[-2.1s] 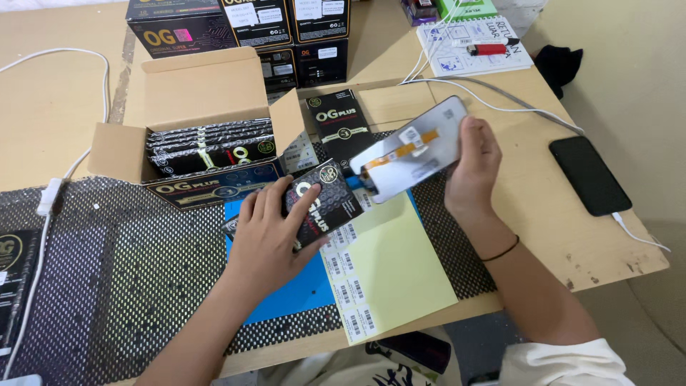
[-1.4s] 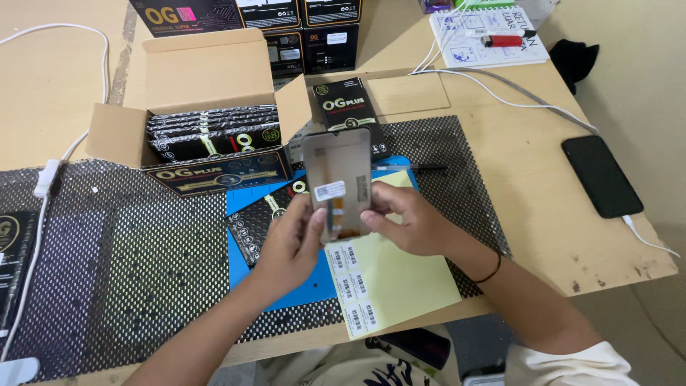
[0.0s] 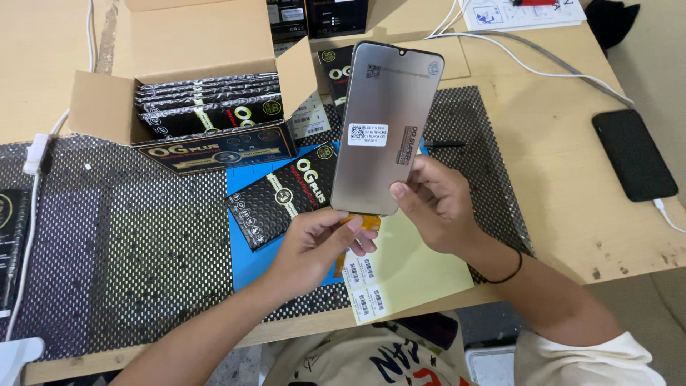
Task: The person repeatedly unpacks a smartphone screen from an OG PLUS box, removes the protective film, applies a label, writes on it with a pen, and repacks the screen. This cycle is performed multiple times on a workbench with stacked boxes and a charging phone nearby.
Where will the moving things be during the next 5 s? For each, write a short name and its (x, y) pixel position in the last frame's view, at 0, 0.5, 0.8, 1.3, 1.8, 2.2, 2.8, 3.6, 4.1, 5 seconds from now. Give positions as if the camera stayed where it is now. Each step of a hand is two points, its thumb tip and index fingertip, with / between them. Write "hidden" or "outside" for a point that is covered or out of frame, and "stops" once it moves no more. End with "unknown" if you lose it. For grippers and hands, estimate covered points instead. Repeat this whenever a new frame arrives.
smartphone screen with orange flex cable: (384, 129) (379, 132) (376, 133) (416, 108) (458, 69) (443, 76) (432, 84) (350, 163) (342, 203) (308, 183)
left hand: (356, 224)/(373, 232) (352, 228)/(367, 237) (363, 225)/(365, 209) (354, 221)/(371, 216) (366, 242)/(364, 216) (364, 256)/(375, 245) (359, 268)/(368, 257) (366, 232)/(373, 224) (355, 234)/(361, 231) (243, 175)/(251, 162)
right hand: (401, 186)/(392, 187) (394, 190)/(384, 183) (390, 193)/(379, 188) (418, 175)/(410, 171) (454, 124)/(443, 116) (440, 129)/(434, 128) (433, 137)/(425, 130) (376, 188)/(361, 188) (368, 210)/(366, 229) (363, 206)/(371, 152)

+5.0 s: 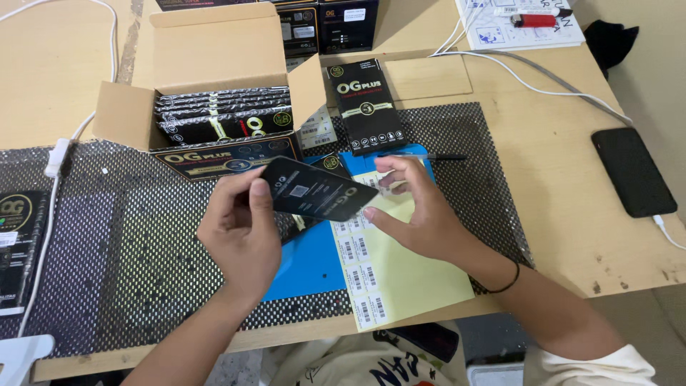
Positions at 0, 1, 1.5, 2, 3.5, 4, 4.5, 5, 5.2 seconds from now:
smartphone screen with orange flex cable: (317, 190) (383, 178) (327, 125) (334, 125) (345, 138) stops
clear printed protective film: (317, 190) (383, 178) (364, 186) (385, 195) (393, 222) stops
left hand: (257, 180)/(264, 169) (360, 235)/(358, 209) (320, 202)/(312, 182) (318, 212)/(309, 190) (322, 224)/(317, 190) (326, 223)/(321, 185) (324, 223)/(318, 186) (325, 222)/(320, 187) (323, 223)/(318, 193)
right hand: (369, 214)/(377, 162) (419, 148)/(434, 156) (413, 201)/(417, 195) (467, 160)/(460, 158) (480, 199)/(470, 191) (479, 200)/(470, 188) (480, 201)/(472, 189) (478, 200)/(469, 187) (481, 198)/(468, 185)

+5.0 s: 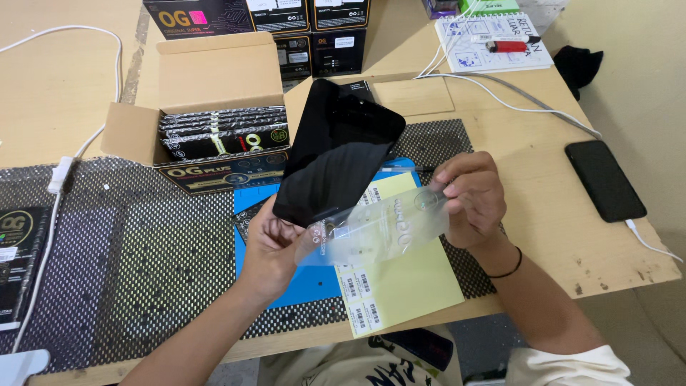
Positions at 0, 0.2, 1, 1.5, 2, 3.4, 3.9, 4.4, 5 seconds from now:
smartphone screen with orange flex cable: (337, 152) (337, 153) (330, 146) (345, 167) (381, 232) (350, 177) (357, 180) (361, 188) (361, 180)
clear printed protective film: (376, 227) (377, 228) (374, 218) (376, 186) (383, 210) (350, 177) (357, 180) (361, 188) (361, 180)
left hand: (319, 229)/(314, 197) (317, 230)/(312, 203) (316, 223)/(309, 198) (328, 224)/(322, 185) (339, 240)/(354, 230) (302, 205)/(322, 190) (321, 213)/(334, 185) (322, 222)/(335, 198) (300, 217)/(324, 196)
right hand: (456, 204)/(449, 193) (459, 202)/(448, 192) (458, 199)/(448, 192) (439, 168)/(440, 172) (420, 158)/(423, 173) (448, 133)/(448, 139) (349, 238)/(332, 225) (401, 167)/(387, 149) (415, 176)/(399, 159)

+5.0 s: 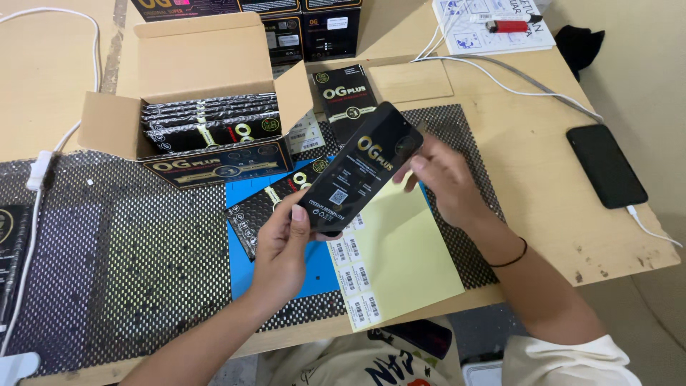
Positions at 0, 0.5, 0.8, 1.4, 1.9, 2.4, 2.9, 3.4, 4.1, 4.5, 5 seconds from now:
smartphone screen with orange flex cable: (359, 169) (362, 176) (349, 172) (385, 233) (280, 175) (287, 177) (290, 179) (296, 181) (360, 217) (360, 220) (328, 224)
small white barcode label: hidden hidden hidden hidden hidden hidden hidden (368, 211) (357, 206) (355, 208) (322, 206)
left hand: (296, 210)/(320, 187) (303, 207)/(326, 190) (286, 200)/(313, 190) (341, 238)/(381, 235) (276, 194)/(276, 172) (281, 195)/(280, 168) (284, 199)/(285, 170) (289, 199)/(293, 172) (360, 241)/(352, 245) (363, 237)/(356, 240) (299, 206)/(337, 208)
right hand: (416, 164)/(398, 146) (375, 198)/(366, 201) (389, 181)/(377, 158) (389, 218)/(399, 209) (358, 215)/(361, 214) (362, 200)/(352, 204) (360, 203)/(351, 202) (369, 219)/(375, 210) (365, 205)/(372, 198) (369, 194)/(369, 185) (415, 171)/(409, 152)

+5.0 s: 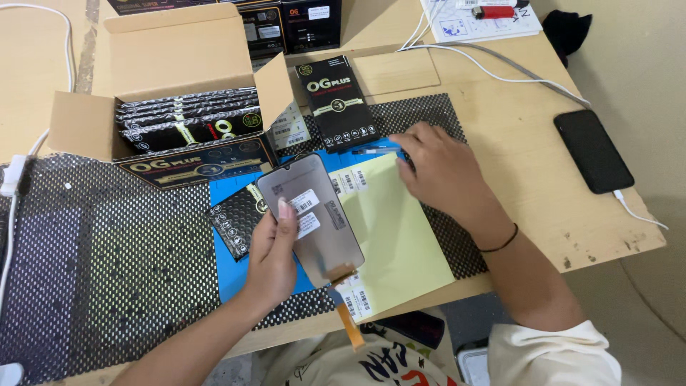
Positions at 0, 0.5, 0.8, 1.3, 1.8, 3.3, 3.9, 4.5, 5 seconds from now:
smartphone screen with orange flex cable: (311, 220) (317, 220) (304, 236) (332, 222) (341, 228) (340, 227) (342, 228) (323, 214) (290, 194)
black and clear pen: (391, 149) (399, 155) (386, 158) (414, 210) (415, 226) (412, 223) (414, 226) (396, 154) (417, 173)
small white barcode label: (304, 202) (307, 207) (292, 219) (320, 214) (333, 225) (333, 224) (333, 225) (309, 207) (265, 190)
left hand: (280, 202)/(320, 203) (305, 207)/(319, 205) (300, 211)/(304, 227) (332, 217)/(335, 215) (338, 239)/(342, 240) (337, 235)/(343, 235) (337, 236)/(339, 247) (315, 214)/(311, 195) (275, 194)/(263, 178)
right hand: (401, 161)/(395, 143) (411, 164)/(408, 153) (391, 171)/(391, 160) (351, 211)/(368, 204) (349, 212)/(375, 222) (350, 204)/(376, 222) (351, 203)/(377, 222) (378, 166)/(404, 188) (378, 219)/(346, 156)

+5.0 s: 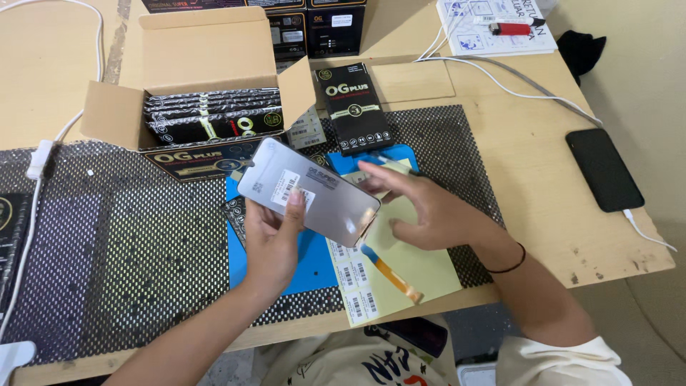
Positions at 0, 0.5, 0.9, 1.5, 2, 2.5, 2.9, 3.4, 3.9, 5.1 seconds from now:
smartphone screen with orange flex cable: (309, 193) (331, 173) (355, 167) (377, 144) (387, 154) (356, 186) hidden hidden hidden hidden
black OG PLUS bubble sleeve: (240, 220) (240, 220) (240, 220) (293, 216) (285, 199) (301, 211) (299, 204) (319, 182) (209, 132) hidden
small white barcode label: (285, 188) (310, 176) (326, 167) (350, 153) (364, 166) hidden hidden hidden hidden hidden
left hand: (295, 192)/(284, 177) (286, 201)/(306, 169) (292, 210)/(320, 178) (320, 232)/(302, 165) (322, 217)/(312, 151) (342, 229)/(352, 188) (343, 215)/(341, 181) (291, 195)/(295, 179) (221, 138)/(223, 115) (362, 266)/(274, 148)
right hand: (391, 223)/(364, 160) (382, 179)/(376, 160) (411, 164)/(412, 149) (432, 141)/(430, 118) (443, 142)/(437, 113) (389, 184)/(387, 157) (372, 187)/(358, 181) (372, 196)/(382, 147) (369, 184)/(364, 162) (351, 228)/(351, 215)

